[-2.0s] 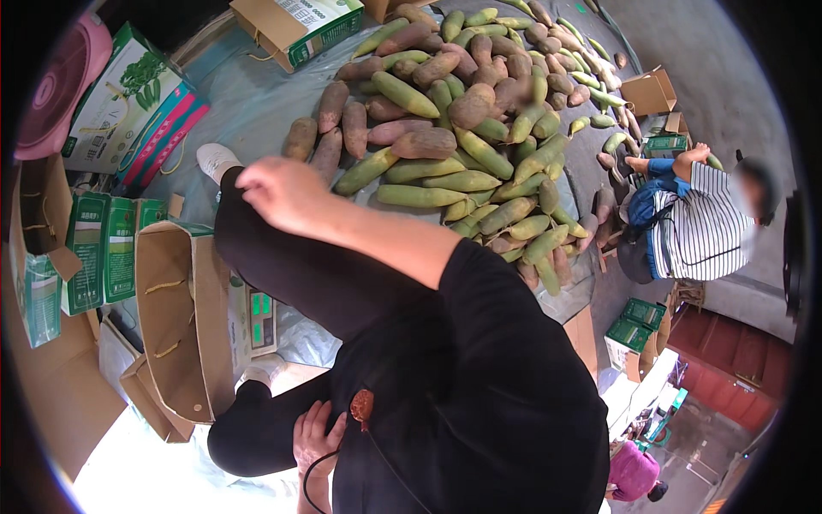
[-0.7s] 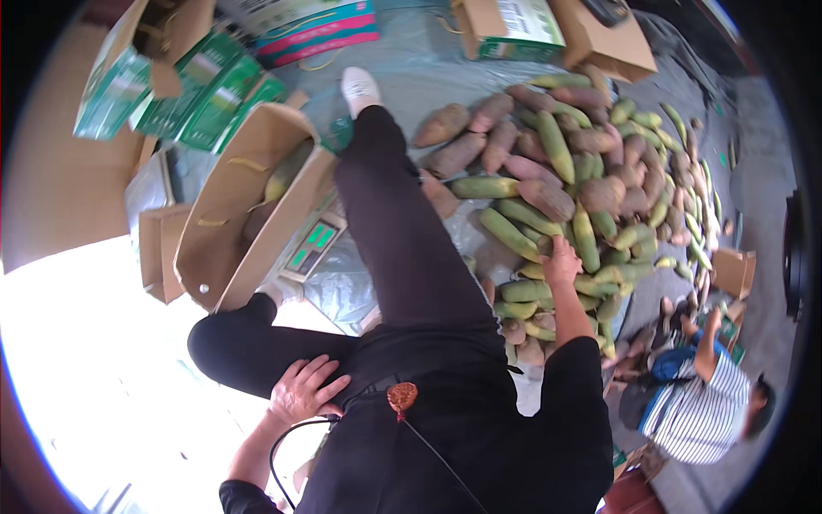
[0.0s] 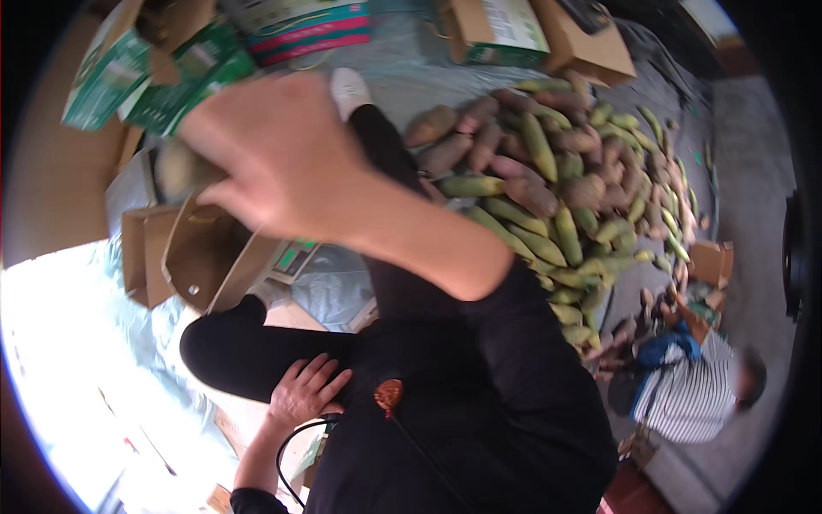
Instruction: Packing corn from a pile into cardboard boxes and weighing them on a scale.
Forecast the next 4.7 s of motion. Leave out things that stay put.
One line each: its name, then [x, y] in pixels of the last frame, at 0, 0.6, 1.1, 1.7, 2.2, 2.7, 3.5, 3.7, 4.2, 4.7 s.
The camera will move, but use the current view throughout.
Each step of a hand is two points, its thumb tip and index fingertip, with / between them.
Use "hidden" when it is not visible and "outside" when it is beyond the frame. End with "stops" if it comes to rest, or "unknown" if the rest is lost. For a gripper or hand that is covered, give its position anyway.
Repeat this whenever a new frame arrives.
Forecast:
green radish: [186, 170] hidden hidden hidden hidden [272, 227] stops
long green radish: [501, 234] [501, 234] [501, 234] [501, 234] [476, 247] [479, 244] [486, 164] [431, 114] [245, 220] [245, 220]
left hand: [348, 410]/[351, 372] [344, 408]/[345, 370] [348, 409]/[342, 367] [349, 408]/[340, 363] [349, 408]/[338, 364] [353, 406]/[348, 359] [350, 401]/[347, 361] [350, 401]/[347, 363] [345, 401]/[338, 364] [346, 398]/[334, 363]
right hand: [217, 195]/[208, 142] [340, 152]/[340, 133] [530, 249]/[533, 247] [523, 263]/[533, 258] [491, 284]/[503, 279] [486, 287]/[490, 283] [532, 196]/[530, 197] [499, 149]/[490, 144] [329, 127]/[330, 111] [492, 266]/[495, 264]

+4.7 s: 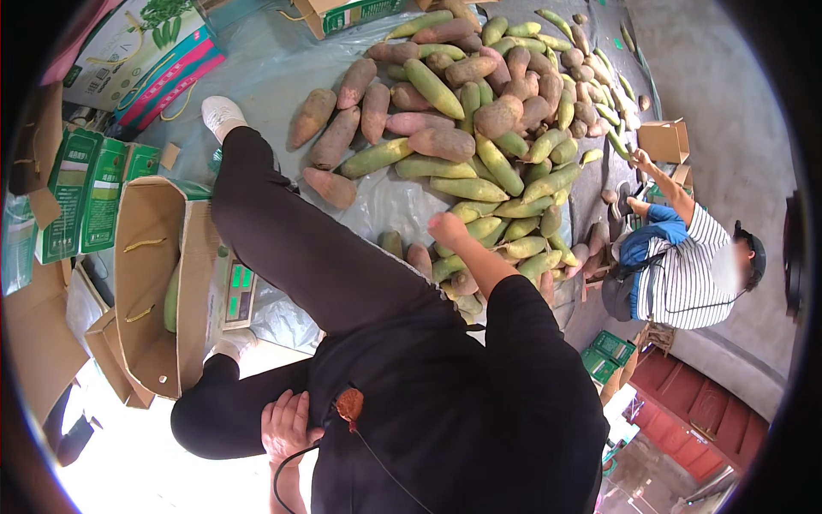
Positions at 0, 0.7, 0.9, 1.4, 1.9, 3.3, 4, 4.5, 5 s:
yellow-green radish with root tail: [524, 206] [524, 206] [524, 206] [524, 206] [520, 207] [94, 302] [186, 234] stops
left hand: [328, 427]/[305, 396] [333, 432]/[302, 396] [333, 434]/[300, 400] [329, 435]/[298, 400] [329, 433]/[302, 399] [316, 411]/[305, 399] [310, 408]/[303, 393] [305, 408]/[300, 394] [301, 409]/[297, 395]
right hand: [429, 229]/[431, 225] [473, 227]/[476, 220] [477, 219]/[479, 212] [477, 213]/[476, 211] [469, 201]/[472, 202] unknown

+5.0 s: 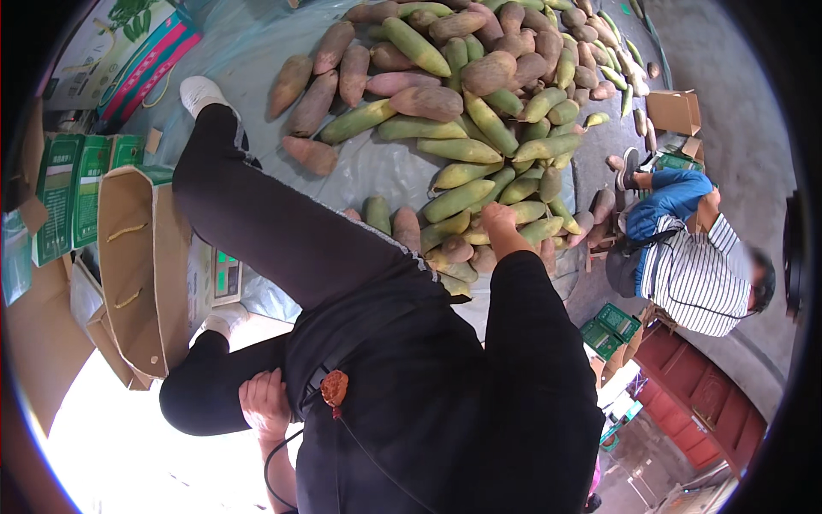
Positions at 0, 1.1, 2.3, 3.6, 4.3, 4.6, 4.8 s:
yellow-green radish with root tail: [524, 212] [521, 194] [64, 319] [160, 283] stops
left hand: [281, 385]/[276, 371] [310, 395]/[314, 372] [314, 381]/[311, 364] [233, 384]/[228, 381] [231, 356]/[225, 337] [204, 354]/[196, 338] [182, 353]/[173, 336]
right hand: [486, 214]/[487, 212] [479, 167]/[485, 176] unknown

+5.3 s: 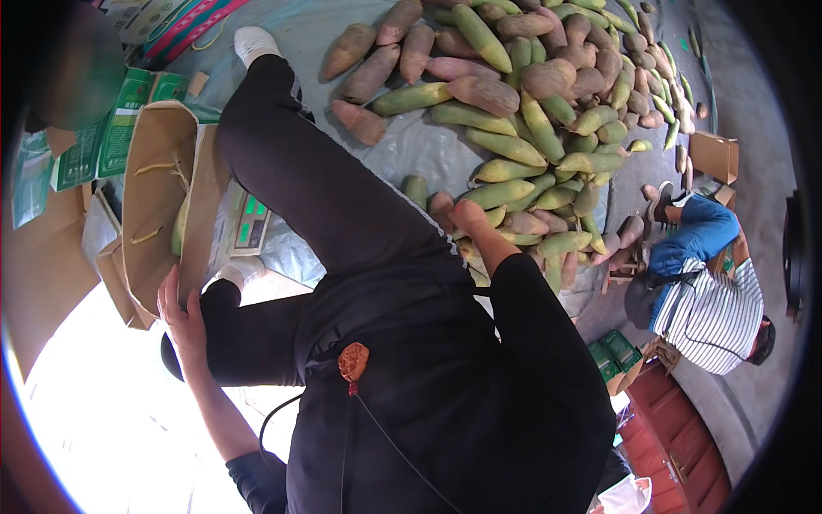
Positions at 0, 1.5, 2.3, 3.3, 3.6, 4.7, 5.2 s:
reddish-purple radish: [442, 209] [441, 120] [429, 136] [429, 136] [429, 136] hidden hidden
green radish: [473, 118] [473, 118] [473, 118] [473, 118] [472, 127] [440, 84] [412, 91]
left hand: [190, 292]/[175, 267] [189, 283]/[165, 262] [175, 277]/[162, 262] [167, 284]/[160, 270] [169, 281]/[159, 266] [172, 281]/[158, 270] [166, 291]/[152, 282]
right hand: [450, 213]/[457, 211] [458, 128]/[465, 118] [460, 155]/[468, 148] [497, 144]/[514, 123] [493, 153]/[506, 136] [485, 103]/[479, 103] [444, 100]/[445, 103]

